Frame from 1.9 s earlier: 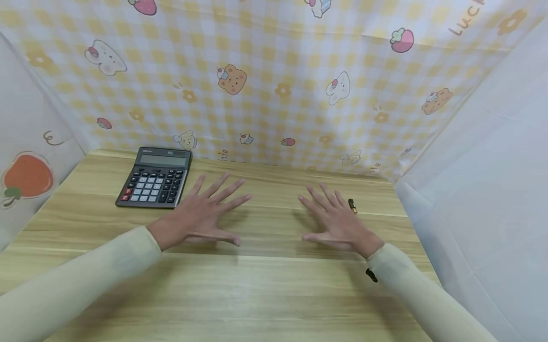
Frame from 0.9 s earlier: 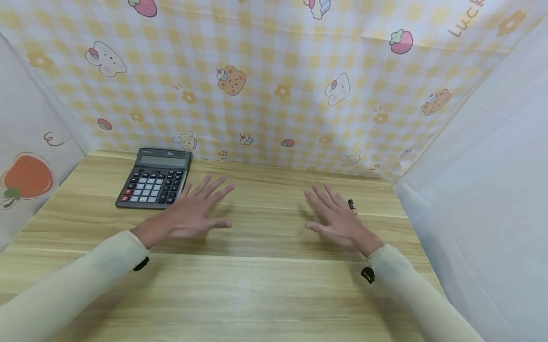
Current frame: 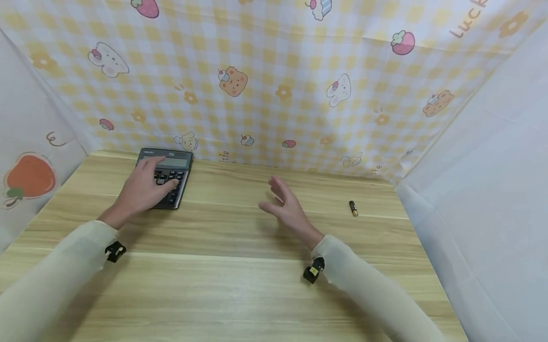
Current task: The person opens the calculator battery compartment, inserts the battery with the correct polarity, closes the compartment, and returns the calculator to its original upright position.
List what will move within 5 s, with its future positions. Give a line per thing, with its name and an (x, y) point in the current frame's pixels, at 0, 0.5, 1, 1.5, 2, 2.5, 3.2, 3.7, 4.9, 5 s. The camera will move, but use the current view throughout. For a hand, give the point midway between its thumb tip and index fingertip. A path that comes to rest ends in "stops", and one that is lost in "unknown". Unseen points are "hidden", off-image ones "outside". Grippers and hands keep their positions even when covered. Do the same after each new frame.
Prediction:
dark gray desktop calculator: (158, 179) (158, 179) (157, 179) (158, 180) (159, 180) (166, 184) (179, 192) (192, 198) (230, 210) (234, 210)
left hand: (165, 169) (144, 169) (139, 169) (142, 171) (142, 173) (146, 175) (149, 186) (166, 194) (206, 206) (210, 208)
right hand: (263, 189) (231, 186) (202, 190) (186, 191) (181, 190) (186, 188) (200, 190) (215, 195) (257, 210) (260, 211)

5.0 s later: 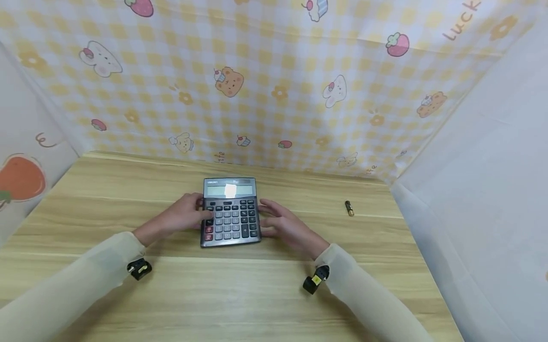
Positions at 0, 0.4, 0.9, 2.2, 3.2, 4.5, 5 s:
dark gray desktop calculator: (230, 211) (239, 213) (249, 214) (262, 216) stops
left hand: (206, 209) (217, 212) (228, 211) (242, 213) (230, 237) (233, 245) (234, 239)
right hand: (257, 211) (267, 213) (277, 215) (291, 216) (284, 186) stops

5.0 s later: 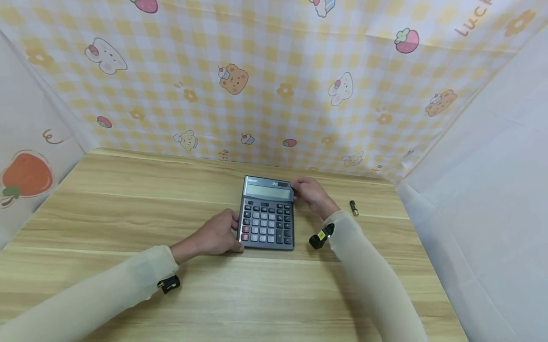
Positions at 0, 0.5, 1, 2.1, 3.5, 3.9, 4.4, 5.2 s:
dark gray desktop calculator: (267, 213) (267, 210) (265, 203) (265, 195) (265, 198) (265, 199) (267, 203) (266, 210)
left hand: (237, 238) (235, 231) (230, 219) (232, 215) (230, 221) stops
right hand: (288, 184) (290, 182) (292, 178) (300, 170) (305, 174) (305, 177) (302, 186) (298, 198)

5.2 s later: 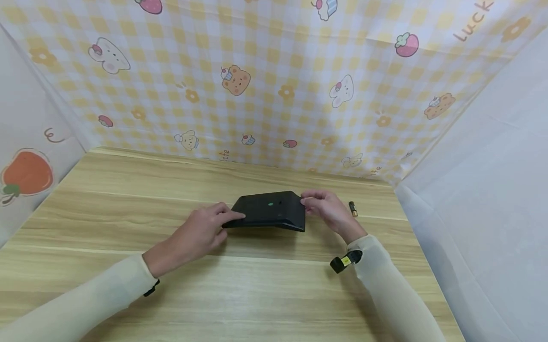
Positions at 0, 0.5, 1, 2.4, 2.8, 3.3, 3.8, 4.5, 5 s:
dark gray desktop calculator: (266, 210) (267, 216) (266, 219) stops
left hand: (230, 224) (232, 230) (229, 229) (229, 230) (229, 229) (228, 228) (229, 228) (248, 217) (260, 226)
right hand: (299, 199) (297, 205) (296, 206) (293, 208) (292, 207) (293, 206) (293, 205) (277, 218) (274, 219)

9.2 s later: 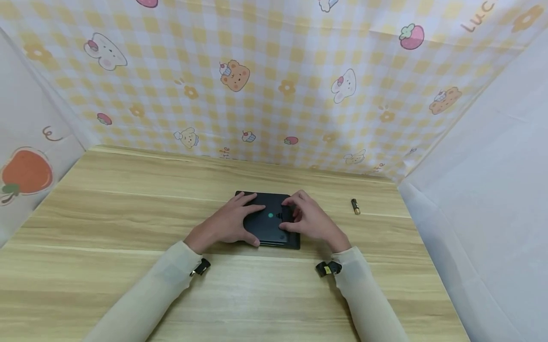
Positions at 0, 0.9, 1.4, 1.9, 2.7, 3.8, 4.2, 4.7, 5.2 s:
black battery compartment cover: (287, 214) (287, 214) (286, 213) (288, 211) (294, 208) (312, 199) (321, 197) (330, 198) (331, 205)
right hand: (278, 216) (280, 216) (279, 214) (281, 212) (289, 209) (309, 202) (319, 199) (327, 201) (329, 207)

